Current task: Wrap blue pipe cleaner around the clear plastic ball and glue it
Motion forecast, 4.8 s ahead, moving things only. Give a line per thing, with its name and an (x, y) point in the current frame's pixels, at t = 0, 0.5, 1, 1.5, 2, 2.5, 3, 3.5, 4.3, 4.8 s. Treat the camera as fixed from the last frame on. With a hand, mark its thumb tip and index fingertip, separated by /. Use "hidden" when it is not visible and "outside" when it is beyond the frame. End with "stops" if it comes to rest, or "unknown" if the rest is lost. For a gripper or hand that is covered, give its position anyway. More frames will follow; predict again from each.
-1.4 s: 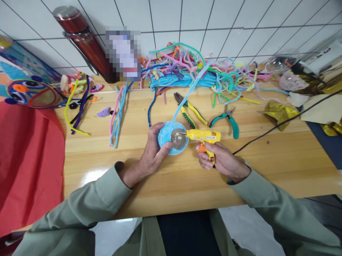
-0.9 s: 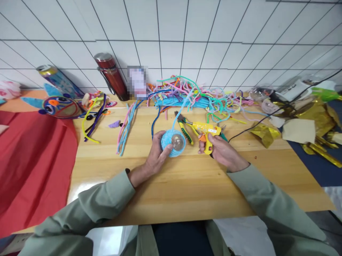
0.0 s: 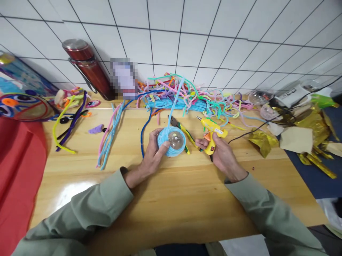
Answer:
yellow hot glue gun: (213, 131) (207, 131) (210, 129) (217, 131) (206, 143) (203, 143) (205, 154) (196, 162) (199, 159) (196, 163)
left hand: (167, 142)/(163, 131) (171, 146)/(166, 132) (172, 143)/(168, 132) (173, 141)/(167, 128) (173, 146)/(169, 130) (175, 149)/(172, 131) (174, 147)/(171, 130) (173, 147)/(172, 131) stops
right hand: (214, 132)/(206, 137) (206, 130)/(199, 135) (208, 128)/(203, 130) (218, 130)/(209, 135) (208, 145)/(201, 152) (204, 146)/(202, 155) (201, 158)/(198, 149) (199, 161)/(193, 148) (198, 162)/(193, 151) (197, 167)/(190, 153)

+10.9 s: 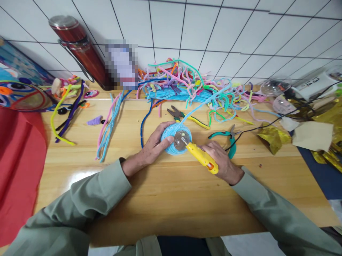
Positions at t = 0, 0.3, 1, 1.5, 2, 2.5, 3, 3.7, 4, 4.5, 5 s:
left hand: (172, 138)/(174, 123) (173, 138)/(175, 123) (181, 153)/(176, 122) stops

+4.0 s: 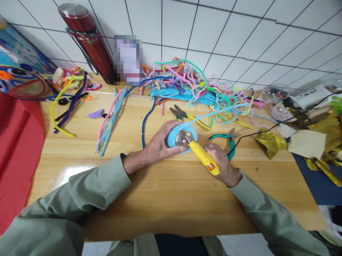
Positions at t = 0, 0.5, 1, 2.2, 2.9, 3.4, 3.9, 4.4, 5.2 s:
yellow hot glue gun: (205, 158) (206, 156) (206, 156) (211, 159) (206, 160) (199, 162) (202, 160) (202, 164) (203, 164)
left hand: (184, 151)/(183, 123) (184, 151)/(183, 123) (184, 151)/(182, 123) (184, 152)/(180, 125) (185, 154)/(179, 125) (189, 161)/(180, 126) (188, 159)/(181, 126) stops
right hand: (203, 159)/(198, 150) (204, 158)/(200, 150) (204, 157)/(199, 149) (205, 159)/(202, 151) (204, 160)/(200, 151) (202, 162)/(196, 153) (203, 160)/(199, 152) (203, 163)/(198, 156) (204, 164)/(199, 158)

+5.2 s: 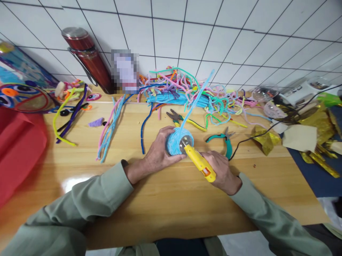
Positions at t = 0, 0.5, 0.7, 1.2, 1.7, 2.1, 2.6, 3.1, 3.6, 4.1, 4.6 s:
yellow hot glue gun: (200, 163) (202, 160) (202, 165) (201, 165) (202, 163) (202, 163) (213, 150) (209, 145) stops
right hand: (201, 163)/(197, 157) (202, 162)/(197, 155) (202, 165)/(197, 157) (202, 163)/(197, 156) (202, 163)/(197, 157) (201, 163)/(198, 157) (204, 154)/(204, 157) (203, 150)/(198, 155) (203, 150)/(201, 158) stops

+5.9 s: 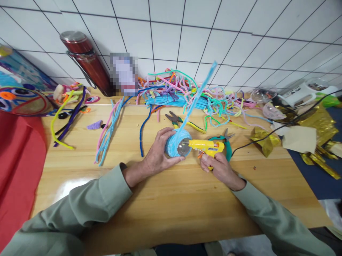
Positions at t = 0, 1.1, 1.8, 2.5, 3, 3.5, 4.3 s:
yellow hot glue gun: (208, 148) (257, 131) (267, 145) (251, 156) stops
left hand: (184, 159)/(176, 132) (179, 150)/(168, 128) stops
right hand: (202, 154)/(203, 163) (241, 139)/(238, 142) (266, 152)/(265, 134) (260, 145)/(253, 139) (237, 111)/(234, 109) (226, 106)/(226, 103) (222, 109)/(218, 107)

